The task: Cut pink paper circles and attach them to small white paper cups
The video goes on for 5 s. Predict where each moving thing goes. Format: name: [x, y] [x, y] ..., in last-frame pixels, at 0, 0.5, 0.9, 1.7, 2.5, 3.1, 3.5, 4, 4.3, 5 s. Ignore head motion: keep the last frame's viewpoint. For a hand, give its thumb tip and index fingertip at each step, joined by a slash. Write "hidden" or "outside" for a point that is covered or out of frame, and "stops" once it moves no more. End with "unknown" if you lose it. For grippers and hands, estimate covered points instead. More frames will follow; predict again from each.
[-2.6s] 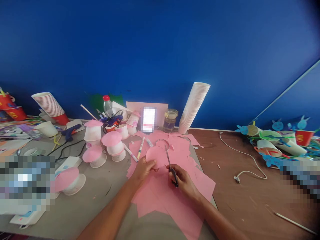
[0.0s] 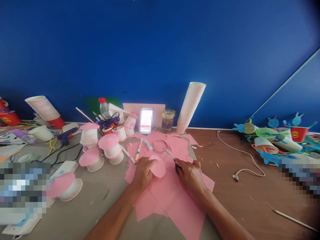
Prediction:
pink paper circle: [158, 167] [165, 171] [162, 173] [157, 178] [157, 178] hidden hidden hidden hidden hidden
white and blue glue stick: [148, 145] [148, 145] [148, 145] [146, 145] [162, 167] [164, 164] [163, 163] [165, 162] stops
left hand: [147, 167]/[158, 161] [156, 177]/[167, 166] [162, 177]/[165, 170] [159, 175]/[162, 175] [159, 166]/[160, 165] [160, 165]/[166, 166] [159, 163]/[161, 164] [164, 169]/[165, 173] [161, 166]/[164, 177] [165, 170]/[162, 176]
right hand: [182, 167]/[175, 161] [187, 167]/[182, 160] [185, 167]/[181, 161] [150, 146]/[151, 145] [159, 167]/[160, 167] [169, 158]/[168, 164] [169, 156]/[168, 163] [165, 160]/[166, 167] [167, 162]/[165, 168] [168, 160]/[168, 166]

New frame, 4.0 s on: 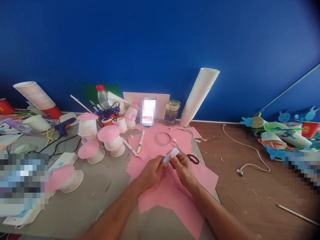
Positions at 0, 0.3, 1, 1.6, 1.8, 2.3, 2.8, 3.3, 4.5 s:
white and blue glue stick: [170, 156] [171, 158] [172, 156] [191, 144] [183, 148] [163, 156] stops
left hand: [168, 163]/[169, 166] [166, 160]/[168, 171] [169, 164]/[166, 170] [164, 168]/[170, 173] [162, 162]/[164, 156] [162, 156]/[160, 154] [160, 156]/[158, 153] stops
right hand: [170, 154]/[170, 160] [172, 156]/[169, 162] [173, 154]/[172, 160] [197, 139]/[197, 146] [185, 146]/[182, 148] [170, 158]/[166, 152] [171, 154]/[169, 158] [170, 156]/[170, 159] [172, 155]/[170, 156]

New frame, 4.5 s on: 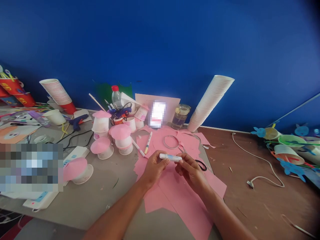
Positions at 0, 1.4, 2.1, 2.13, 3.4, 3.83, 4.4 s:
white and blue glue stick: [170, 157] [178, 165] [174, 169] [175, 169] [174, 173] [174, 170] [173, 173]
left hand: [170, 159]/[167, 157] [161, 169]/[171, 163] stops
right hand: [181, 158]/[178, 159] [177, 164]/[177, 166] [174, 171]/[171, 173] stops

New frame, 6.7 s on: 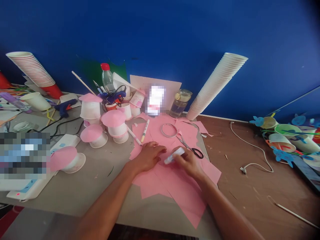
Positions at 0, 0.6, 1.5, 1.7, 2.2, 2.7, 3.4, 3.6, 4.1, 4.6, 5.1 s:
pink paper circle: [162, 159] [162, 159] [162, 159] [162, 159] [162, 159] [162, 159] [162, 159] [166, 154] [170, 149] [166, 142] [161, 133]
white and blue glue stick: [174, 156] [180, 147] [178, 149] [169, 156] [169, 158] [169, 162] [172, 146] [173, 145] [182, 140] [188, 139] [186, 136]
left hand: [158, 158]/[167, 151] [158, 158]/[167, 151] [158, 158]/[167, 151] [158, 157]/[167, 151] [158, 157]/[167, 152] [157, 158]/[167, 152] [160, 154]/[167, 151] [160, 152]/[166, 148] [161, 146]/[161, 143] [158, 141]/[155, 145] [155, 137]/[151, 143]
right hand: [173, 154]/[172, 156] [177, 149]/[176, 150] [175, 151]/[174, 151] [168, 157]/[168, 158] [168, 159]/[167, 160] [169, 158]/[169, 160] [173, 154]/[168, 143] [173, 154]/[170, 141] [176, 148]/[179, 135] [187, 147]/[185, 136] [185, 147]/[181, 137]

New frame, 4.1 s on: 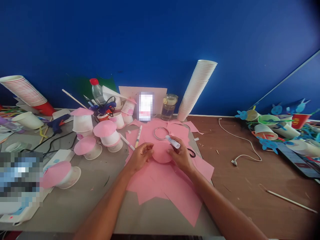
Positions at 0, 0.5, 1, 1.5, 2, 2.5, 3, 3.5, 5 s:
pink paper circle: [162, 152] [157, 145] [151, 138] [145, 135] [138, 136] [151, 153] [148, 152] [146, 153] [148, 154]
white and blue glue stick: [173, 142] [177, 140] [176, 137] [171, 142] [164, 149] [161, 149] [156, 149] [156, 148] [159, 150]
left hand: [154, 150]/[154, 147] [150, 146]/[149, 150] [147, 142]/[144, 148] [143, 140]/[142, 145] [144, 142]/[142, 141] [154, 152]/[157, 155] [151, 150]/[153, 150] [150, 151]/[148, 153] [150, 152]/[149, 155]
right hand: [169, 150]/[170, 137] [177, 148]/[175, 137] [176, 148]/[171, 139] [174, 153]/[167, 145] [168, 156]/[167, 143] [166, 157]/[164, 144] [165, 154]/[160, 151] [164, 153]/[162, 160] [161, 156]/[164, 158]

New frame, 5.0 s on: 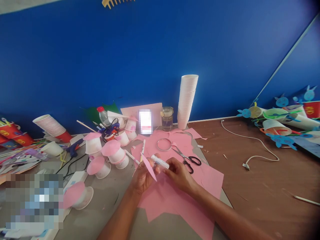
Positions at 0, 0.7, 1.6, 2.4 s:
pink paper circle: [149, 167] [150, 166] [146, 152] [146, 154]
left hand: [151, 165]/[151, 168] [152, 164]/[153, 166] [149, 156]/[147, 154] [150, 157]/[149, 156]

